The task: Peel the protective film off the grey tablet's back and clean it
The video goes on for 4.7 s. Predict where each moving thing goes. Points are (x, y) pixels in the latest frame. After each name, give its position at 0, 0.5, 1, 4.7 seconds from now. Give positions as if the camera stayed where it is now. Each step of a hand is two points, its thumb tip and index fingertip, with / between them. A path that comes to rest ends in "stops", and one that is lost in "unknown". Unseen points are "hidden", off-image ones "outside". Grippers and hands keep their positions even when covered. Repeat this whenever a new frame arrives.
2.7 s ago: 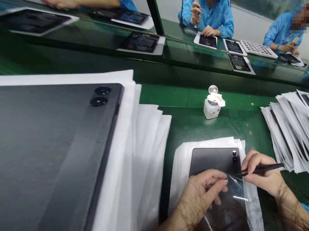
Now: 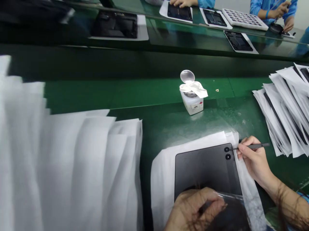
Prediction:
black tweezers: (251, 147) (249, 146) (250, 146) (252, 169)
right hand: (239, 147)/(245, 150) (236, 145)/(243, 148) (235, 145)/(241, 148) (243, 164)/(232, 166)

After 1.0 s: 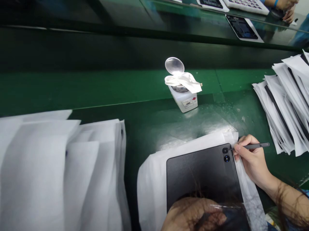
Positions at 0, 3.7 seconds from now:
black tweezers: (251, 147) (254, 171)
right hand: (235, 146)/(242, 148) (244, 165)/(231, 168)

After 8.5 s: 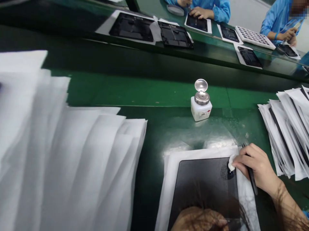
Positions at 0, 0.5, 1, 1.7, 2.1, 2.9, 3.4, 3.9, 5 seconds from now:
white cleaning wipe: (232, 162) (229, 160) (218, 122) (205, 96) stops
black tweezers: (251, 172) (247, 166) (239, 128) (262, 176) (258, 186) (263, 186) (256, 164) (258, 160) (255, 164)
clear plastic film sheet: hidden hidden (226, 225) (223, 218) (227, 220) (226, 222) outside outside outside
right hand: (230, 167)/(230, 172) (233, 158)/(232, 161) (221, 121)/(222, 126) (254, 182)/(250, 181) (237, 203)/(246, 201) (241, 193)/(252, 193) (241, 160)/(247, 164) (246, 155)/(252, 161) (239, 160)/(245, 165)

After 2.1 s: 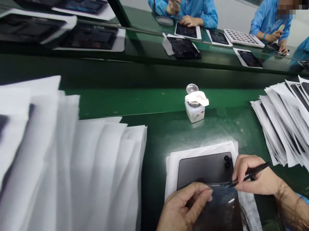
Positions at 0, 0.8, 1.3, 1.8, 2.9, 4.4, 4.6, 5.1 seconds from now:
black tweezers: (251, 175) (255, 174) (250, 156) (252, 152) (250, 157) (251, 156) (256, 154) (259, 172)
clear plastic film sheet: (226, 207) (223, 208) (237, 215) (251, 222) (237, 221) (235, 218) (231, 212) (225, 209)
left hand: (207, 191)/(209, 201) (222, 187)/(215, 186) unknown
right hand: (233, 191)/(241, 188) (236, 182)/(245, 181) (236, 154)/(243, 157) (241, 149)/(246, 154) (235, 154)/(241, 158) (237, 152)/(243, 156) (243, 159)/(249, 158) (242, 188)/(251, 187)

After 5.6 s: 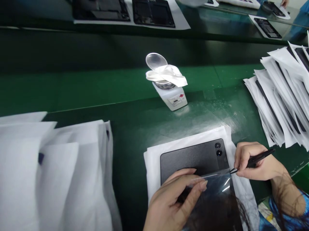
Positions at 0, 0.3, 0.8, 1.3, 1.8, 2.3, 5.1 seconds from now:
black tweezers: (253, 160) (256, 165) (246, 150) (245, 151) (245, 151) (245, 150) (239, 142)
clear plastic film sheet: (217, 201) (218, 201) (221, 210) (225, 204) stops
left hand: (199, 182)/(202, 184) (198, 181)/(202, 184) (208, 185)/(210, 195) (210, 189)/(211, 195) (209, 188)/(211, 194) (210, 188)/(212, 194) (206, 188)/(210, 196)
right hand: (235, 173)/(244, 177) (238, 181)/(248, 184) (231, 150)/(238, 153) (228, 151)/(236, 154) (228, 151)/(236, 154) (227, 150)/(235, 154) (227, 137)/(218, 133)

